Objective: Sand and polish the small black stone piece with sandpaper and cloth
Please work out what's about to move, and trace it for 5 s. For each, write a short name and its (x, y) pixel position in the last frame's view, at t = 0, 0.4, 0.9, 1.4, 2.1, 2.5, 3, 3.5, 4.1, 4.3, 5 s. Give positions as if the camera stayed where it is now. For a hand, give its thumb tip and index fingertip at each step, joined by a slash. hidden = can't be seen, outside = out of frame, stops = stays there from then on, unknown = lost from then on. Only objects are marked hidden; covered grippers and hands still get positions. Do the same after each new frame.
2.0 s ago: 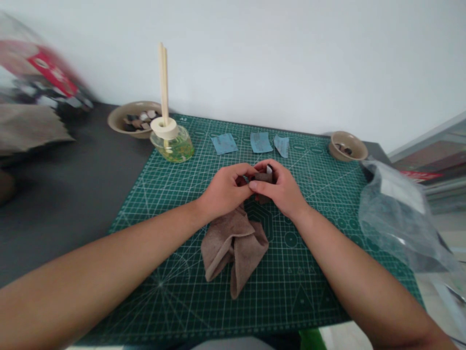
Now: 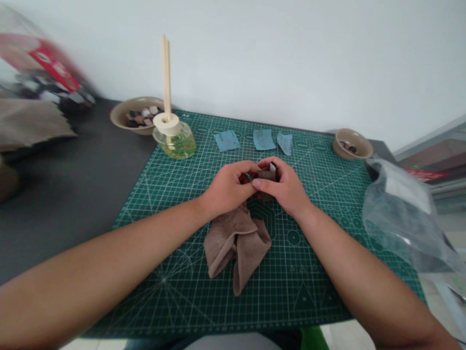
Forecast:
small black stone piece: (249, 177) (249, 176) (249, 177) (249, 177) (249, 177) (249, 177) (249, 177) (250, 177) (251, 173) (267, 211) (269, 223)
dark brown sandpaper piece: (267, 176) (267, 175) (267, 176) (267, 175) (267, 176) (267, 175) (267, 175) (267, 176) (281, 168) (277, 169) (270, 176)
left hand: (258, 184)/(264, 180) (259, 185)/(263, 181) (259, 184)/(264, 181) (258, 184)/(264, 180) (258, 184)/(264, 180) (258, 184)/(265, 181) (258, 184)/(264, 181) (258, 186)/(264, 182) (254, 182)/(256, 173) (267, 226)/(272, 214) (276, 210)/(284, 224)
right hand: (250, 183)/(257, 172) (251, 182)/(258, 172) (250, 183)/(258, 172) (250, 182)/(257, 172) (251, 183)/(258, 172) (250, 183)/(258, 172) (250, 182)/(257, 172) (251, 184)/(257, 173) (263, 167)/(273, 155) (257, 171)/(269, 157) (251, 181)/(261, 161)

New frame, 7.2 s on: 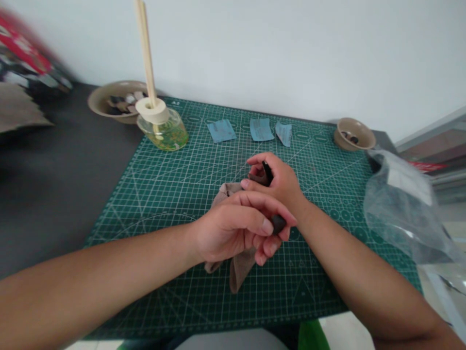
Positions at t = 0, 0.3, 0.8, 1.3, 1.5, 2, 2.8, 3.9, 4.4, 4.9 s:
small black stone piece: (277, 224) (277, 219) (270, 212) hidden hidden hidden hidden hidden hidden hidden
dark brown sandpaper piece: (261, 176) (262, 177) (263, 177) (260, 175) (262, 176) (250, 173) (254, 164) hidden hidden (276, 166)
left hand: (273, 233)/(295, 223) (278, 215)/(294, 223) (282, 188)/(276, 231) (286, 231)/(287, 236) (294, 271)/(308, 230) (306, 303)/(341, 248) (244, 240)/(245, 235) unknown
right hand: (241, 184)/(247, 167) (241, 184)/(247, 166) (241, 184)/(248, 165) (242, 184)/(246, 166) (242, 183)/(245, 165) (238, 175)/(241, 160) (250, 167)/(254, 146) unknown

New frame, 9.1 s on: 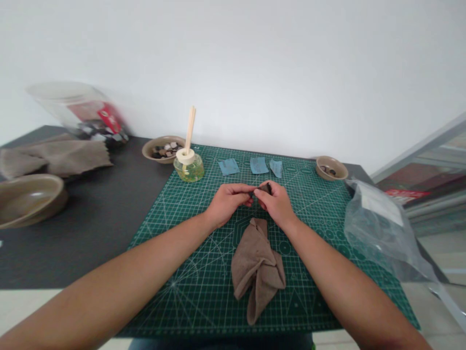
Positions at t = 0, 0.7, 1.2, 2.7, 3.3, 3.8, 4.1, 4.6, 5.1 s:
small black stone piece: (252, 193) (255, 196) (255, 199) (252, 200) (255, 203) (251, 196) stops
dark brown sandpaper piece: (265, 190) (271, 193) (270, 196) (266, 198) (267, 199) (266, 199) (266, 199) stops
right hand: (254, 191)/(259, 194) (259, 194)/(263, 196) (258, 195)/(263, 199) (254, 200)/(256, 202) (256, 198)/(256, 203) (255, 199)/(254, 201) (255, 200)/(255, 201) (253, 201)/(254, 202) (255, 198)/(257, 201)

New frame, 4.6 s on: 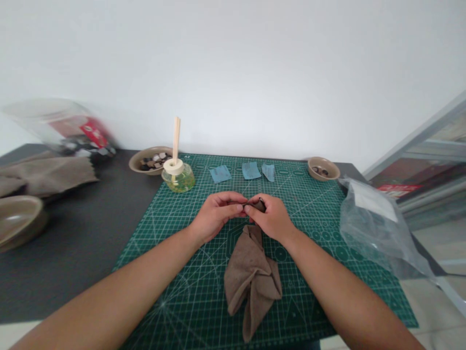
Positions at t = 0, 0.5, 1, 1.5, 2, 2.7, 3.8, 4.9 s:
small black stone piece: (243, 207) (243, 205) (244, 207) (246, 210) (248, 213) (249, 214) hidden hidden
dark brown sandpaper piece: (257, 206) (263, 204) (262, 203) (280, 185) (289, 176) stops
blue sandpaper piece: (269, 171) (269, 171) (269, 171) (269, 171) (269, 171) (269, 171) (267, 169) (246, 204)
left hand: (246, 209)/(245, 201) (242, 205)/(245, 199) (247, 210)/(245, 201) (247, 213)/(247, 206) (249, 216)/(249, 209) (250, 218)/(250, 211) (252, 218)/(252, 213) (247, 204)/(245, 204)

